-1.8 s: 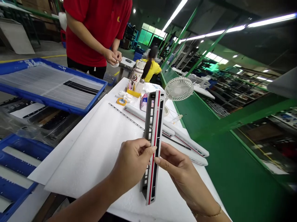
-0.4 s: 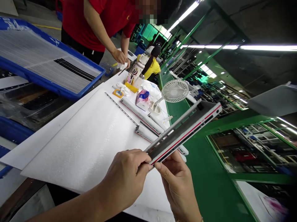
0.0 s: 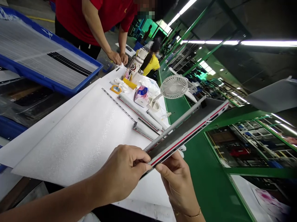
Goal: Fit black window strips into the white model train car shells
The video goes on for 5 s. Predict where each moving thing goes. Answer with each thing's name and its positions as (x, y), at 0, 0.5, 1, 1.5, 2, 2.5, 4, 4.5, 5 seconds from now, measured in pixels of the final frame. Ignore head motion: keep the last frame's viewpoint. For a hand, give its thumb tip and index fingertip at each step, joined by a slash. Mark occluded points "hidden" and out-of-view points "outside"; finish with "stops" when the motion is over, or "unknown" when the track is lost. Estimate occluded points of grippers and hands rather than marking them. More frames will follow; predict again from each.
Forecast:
white model train car shell with red stripe: (173, 143) (167, 141) (169, 139) (175, 145) (175, 145) (172, 145) (125, 166) (124, 162) (123, 161)
left hand: (149, 162)/(144, 172) (143, 160)/(140, 173) (143, 159)/(141, 166) (158, 155)/(159, 159) (152, 158)/(156, 169) (153, 158)/(156, 169) (128, 168)/(125, 175) (125, 168)/(124, 175) (124, 169)/(115, 175)
right hand: (157, 161)/(157, 147) (150, 157)/(153, 145) (162, 152)/(163, 137) (167, 155)/(168, 142) (167, 161)/(169, 141) (164, 159)/(166, 142) (125, 161)/(124, 160) (125, 163)/(124, 160) (124, 163)/(125, 162)

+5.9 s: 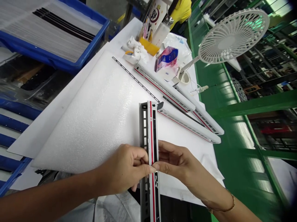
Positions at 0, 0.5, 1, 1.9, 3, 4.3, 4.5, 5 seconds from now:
white model train car shell with red stripe: (150, 164) (147, 160) (148, 159) (163, 167) (174, 172) outside outside outside
left hand: (157, 166)/(147, 176) (153, 164)/(143, 173) (153, 163)/(142, 174) (165, 174)/(161, 184) (170, 173)/(164, 179) (185, 146)/(208, 153) (189, 148)/(216, 158) (185, 145)/(218, 157)
right hand: (153, 165)/(145, 152) (152, 162)/(144, 149) (149, 162)/(145, 150) (168, 178)/(162, 145) (186, 172)/(172, 146) unknown

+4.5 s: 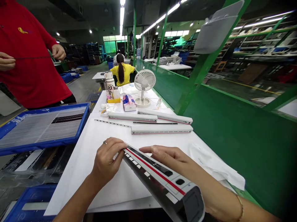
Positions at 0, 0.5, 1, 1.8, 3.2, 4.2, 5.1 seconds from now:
white model train car shell with red stripe: (152, 171) (147, 169) (136, 170) (154, 192) (157, 206) (152, 167) (143, 174)
left hand: (123, 149)/(130, 147) (120, 149)/(126, 147) (126, 167)/(133, 165) outside outside (141, 189)/(147, 200) (141, 182)/(146, 192)
right hand: (150, 147)/(142, 155) (138, 171)/(134, 146) (137, 167)/(130, 164) outside/(144, 202) outside (149, 192)/(148, 182) (144, 179)/(140, 165)

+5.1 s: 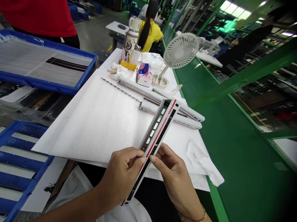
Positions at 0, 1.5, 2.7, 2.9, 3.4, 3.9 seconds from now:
white model train car shell with red stripe: (149, 150) (162, 138) (166, 136) (165, 134) (154, 136) (150, 136)
left hand: (145, 156)/(146, 165) (150, 153)/(154, 161) (156, 150)/(156, 160) (154, 148)/(157, 157) (154, 139)/(152, 145) (150, 137)/(150, 139)
right hand: (150, 155)/(148, 141) (162, 145)/(159, 134) (160, 147)/(159, 137) (158, 145)/(157, 136) (158, 134)/(159, 119) (155, 137)/(157, 117)

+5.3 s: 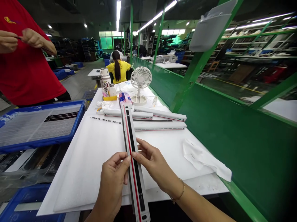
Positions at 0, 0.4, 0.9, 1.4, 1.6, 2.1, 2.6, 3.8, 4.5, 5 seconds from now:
white model train car shell with red stripe: (133, 157) (144, 163) (153, 170) (151, 166) (148, 168) (145, 161) (146, 164) (161, 182) (151, 177) (151, 175)
left hand: (132, 155)/(133, 156) (120, 149)/(120, 144) (123, 146)/(128, 143) (122, 146)/(129, 144) (121, 147)/(129, 144) (119, 145)/(121, 137) (122, 149)/(130, 147) (176, 210)/(183, 195) (177, 215)/(182, 206) (178, 205)/(181, 200)
right hand: (133, 153)/(132, 138) (147, 155)/(138, 149) (154, 155)/(147, 166) (153, 145)/(138, 146) (150, 148)/(135, 147) (149, 149)/(137, 144) (149, 148)/(137, 146) (204, 201)/(183, 185) (194, 210)/(181, 194) (195, 199)/(183, 195)

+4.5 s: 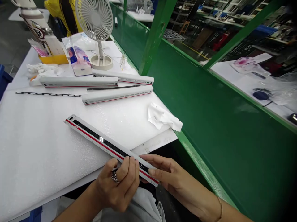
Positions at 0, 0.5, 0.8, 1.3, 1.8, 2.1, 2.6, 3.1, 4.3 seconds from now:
white model train car shell with red stripe: (110, 150) (109, 148) (109, 148) (108, 149) (99, 153) (86, 154) hidden hidden hidden
left hand: (134, 177)/(140, 165) (136, 168)/(139, 162) (141, 172)/(145, 168) (142, 171)/(145, 167) (126, 158)/(136, 159) (116, 154)/(141, 152) unknown
right hand: (149, 168)/(140, 155) (151, 158)/(141, 156) (145, 161)/(137, 156) (146, 161)/(139, 158) (157, 172)/(142, 148) (150, 182)/(143, 144) unknown

